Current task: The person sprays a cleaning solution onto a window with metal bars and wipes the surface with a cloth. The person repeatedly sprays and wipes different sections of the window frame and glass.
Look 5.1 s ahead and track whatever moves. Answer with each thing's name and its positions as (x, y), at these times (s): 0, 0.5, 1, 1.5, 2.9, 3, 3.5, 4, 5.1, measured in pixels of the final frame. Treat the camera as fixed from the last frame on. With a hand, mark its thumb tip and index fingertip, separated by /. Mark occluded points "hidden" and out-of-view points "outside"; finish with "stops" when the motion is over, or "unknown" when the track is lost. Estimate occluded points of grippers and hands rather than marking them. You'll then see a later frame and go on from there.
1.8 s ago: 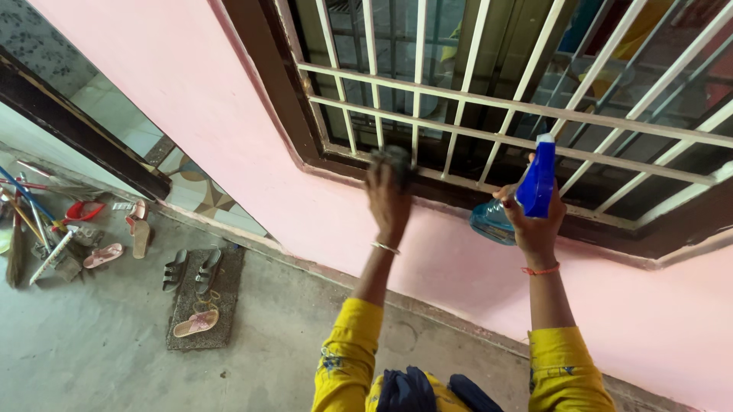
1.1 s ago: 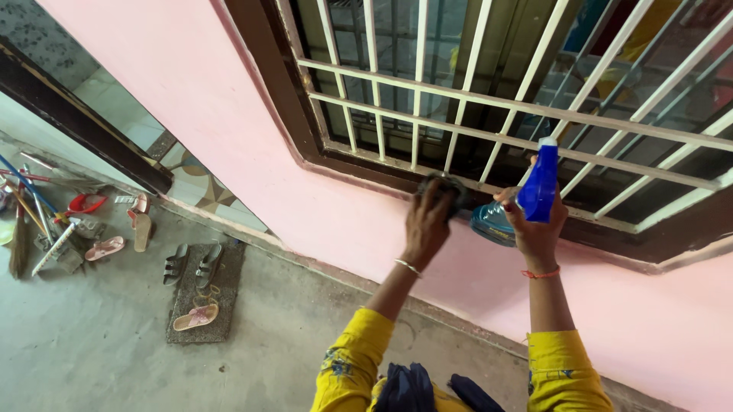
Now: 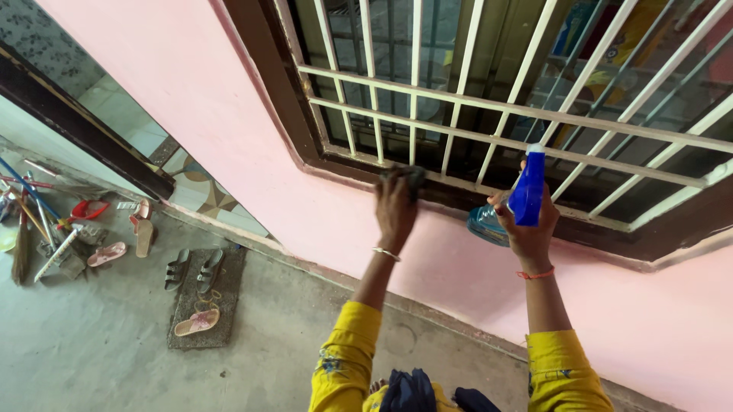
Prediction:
spray bottle with blue trigger head: (517, 203) (520, 200) (521, 197) (520, 196) (521, 196) (522, 196) (521, 198) (514, 197) (572, 204)
dark grey cleaning cloth: (407, 180) (382, 164) (411, 181) (387, 175) (414, 168) (417, 175) (458, 157) (448, 167) (494, 158)
left hand: (418, 188)/(411, 178) (401, 169)/(376, 157) (424, 196)/(417, 182) (402, 189)/(394, 174) (429, 180)/(422, 160) (429, 187)/(423, 167) (467, 171)/(457, 147) (456, 182)/(448, 160) (506, 166)/(497, 146)
right hand: (493, 206)/(521, 164) (494, 201)/(525, 164) (500, 199)/(525, 160) (499, 198)/(528, 158) (500, 200)/(527, 159) (501, 198)/(529, 160) (495, 200)/(525, 161) (490, 199)/(520, 160) (548, 198)/(578, 163)

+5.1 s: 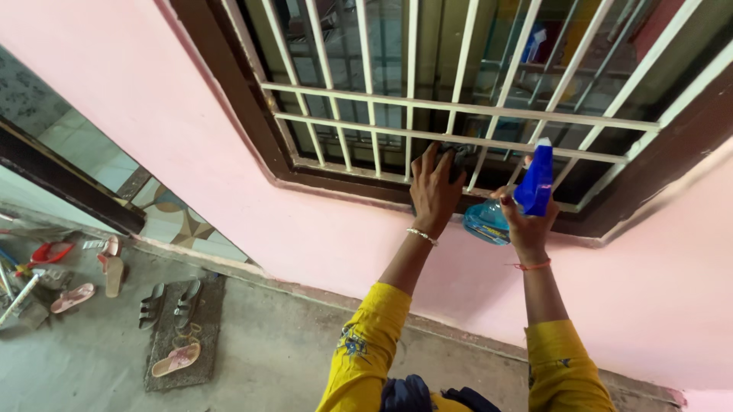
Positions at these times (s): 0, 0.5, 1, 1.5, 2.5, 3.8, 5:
spray bottle with blue trigger head: (523, 197) (513, 193) (517, 190) (516, 190) (515, 198) (597, 202) (590, 197)
dark grey cleaning cloth: (452, 161) (448, 174) (446, 188) (448, 171) (446, 180) (498, 177) (505, 181)
left hand: (464, 168)/(453, 150) (457, 183)/(447, 167) (454, 195)/(447, 182) (456, 185)/(447, 168) (456, 191)/(447, 176) (515, 181)/(494, 166) (523, 176)/(504, 170)
right hand: (501, 194)/(524, 160) (493, 193)/(517, 161) (496, 189)/(521, 156) (496, 188)/(519, 157) (494, 193)/(514, 178) (577, 206)/(599, 166) (570, 204)/(592, 164)

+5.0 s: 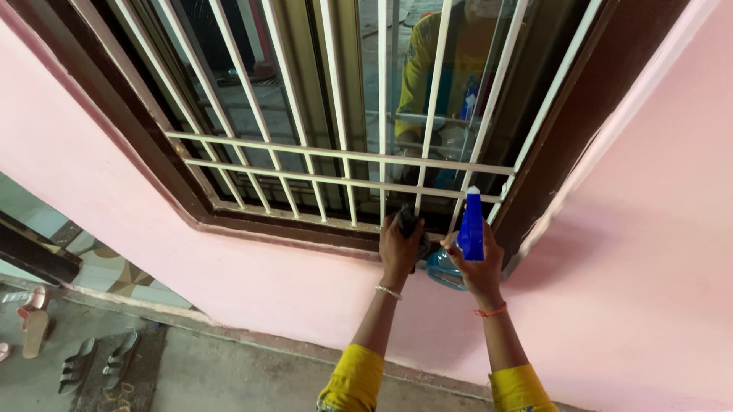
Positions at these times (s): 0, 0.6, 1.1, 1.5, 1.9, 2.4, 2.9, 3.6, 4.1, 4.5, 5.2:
spray bottle with blue trigger head: (465, 240) (466, 243) (470, 251) (520, 257) (507, 259) (497, 255) (489, 239) (497, 243) (499, 259) (478, 269) (465, 262)
dark grey cleaning cloth: (408, 223) (409, 223) (411, 215) (426, 230) (443, 221) (445, 212) (436, 234) (410, 222) (412, 223) (413, 224) (407, 222)
left hand: (422, 218)/(408, 212) (423, 218)/(410, 213) (423, 210)/(410, 205) (441, 226)/(423, 213) (458, 224)/(441, 215) (461, 211)/(446, 205) (449, 237)/(435, 224) (428, 222)/(410, 212) (424, 225)/(408, 209) stops
right hand: (447, 247)/(467, 210) (447, 250)/(464, 212) (450, 255)/(473, 216) (500, 254)/(531, 217) (486, 261)/(508, 227) (475, 259)/(501, 221) (470, 240)/(488, 206) (476, 253)/(497, 207) (477, 259)/(500, 221) (462, 263)/(475, 230) (450, 257)/(459, 238)

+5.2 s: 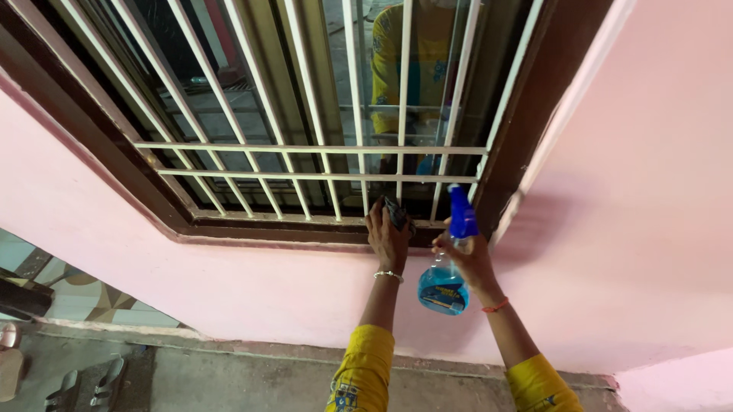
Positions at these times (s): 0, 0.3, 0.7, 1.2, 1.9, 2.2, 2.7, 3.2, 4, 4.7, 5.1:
spray bottle with blue trigger head: (454, 245) (499, 245) (509, 245) (495, 240) (474, 235) (487, 232) (480, 236) (478, 237) (481, 241) stops
dark grey cleaning cloth: (394, 213) (392, 212) (439, 190) (449, 204) (428, 224) (424, 205) (434, 212) (429, 194) (429, 199) (422, 209) (428, 206)
left hand: (407, 216)/(389, 204) (406, 212)/(386, 200) (440, 209)/(448, 188) (446, 218)/(459, 206) (439, 231)/(433, 217) (443, 202)/(426, 193) (451, 217)/(430, 208) (432, 201)/(430, 184) (438, 206)/(418, 188) (438, 224)/(421, 214) (438, 219)/(429, 201)
right hand: (439, 242)/(446, 222) (479, 241)/(500, 209) (482, 243)/(512, 210) (470, 241)/(495, 208) (452, 245)/(472, 206) (463, 238)/(487, 200) (457, 244)/(478, 204) (452, 248)/(475, 209) (457, 248)/(478, 209) stops

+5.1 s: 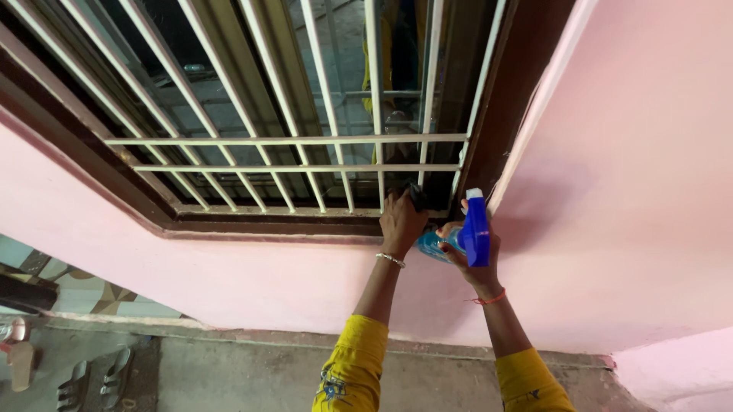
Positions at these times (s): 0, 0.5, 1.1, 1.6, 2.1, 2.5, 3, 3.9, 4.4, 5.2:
spray bottle with blue trigger head: (465, 235) (459, 231) (464, 213) (462, 213) (463, 219) (483, 220) (487, 235) (416, 222) (427, 211) (315, 216)
dark grey cleaning cloth: (413, 197) (401, 209) (414, 208) (383, 235) (410, 228) (343, 222) (408, 229) (358, 229) (308, 226) (270, 231)
left hand: (424, 210)/(415, 192) (418, 218)/(403, 203) (424, 214)/(413, 198) (391, 240)/(385, 219) (424, 230)/(411, 218) (354, 226)/(344, 212) (418, 231)/(422, 217) (372, 227)/(361, 210) (317, 224)/(307, 213) (281, 231)/(272, 219)
right hand: (438, 244)/(464, 202) (435, 240)/(457, 199) (441, 222)/(450, 206) (441, 226)/(456, 178) (438, 227)/(458, 185) (457, 224)/(480, 185) (461, 236)/(485, 202) (395, 233)/(408, 190) (403, 222)/(419, 177) (290, 224)/(308, 184)

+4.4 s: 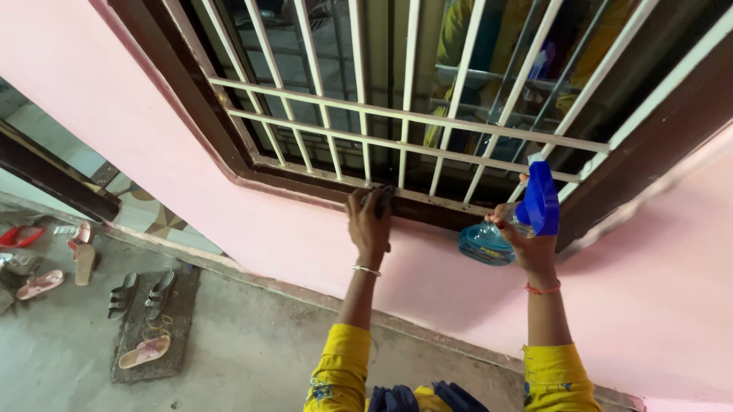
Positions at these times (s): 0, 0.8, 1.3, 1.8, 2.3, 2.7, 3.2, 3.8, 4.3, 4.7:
spray bottle with blue trigger head: (525, 214) (402, 194) (360, 190) (363, 180) (361, 176) (352, 181) (300, 170) (283, 166) (286, 166) (297, 166)
dark grey cleaning cloth: (379, 201) (342, 198) (326, 197) (290, 183) (271, 180) (317, 204) (231, 108) (264, 162) (261, 123) (261, 124)
left hand: (388, 202)/(381, 188) (352, 200)/(346, 187) (335, 197)/(329, 183) (297, 187)/(291, 174) (280, 182)/(271, 171) (325, 214)/(320, 194) (250, 125)/(221, 92) (284, 173)/(261, 148) (277, 141)/(250, 108) (278, 132)/(253, 108)
right hand: (495, 221)/(522, 176) (374, 197)/(401, 160) (336, 195)/(362, 156) (339, 185)/(366, 148) (337, 180)/(366, 140) (332, 177)/(356, 145) (279, 174)/(302, 139) (262, 174)/(284, 136) (266, 175)/(287, 137) (277, 171)/(297, 136)

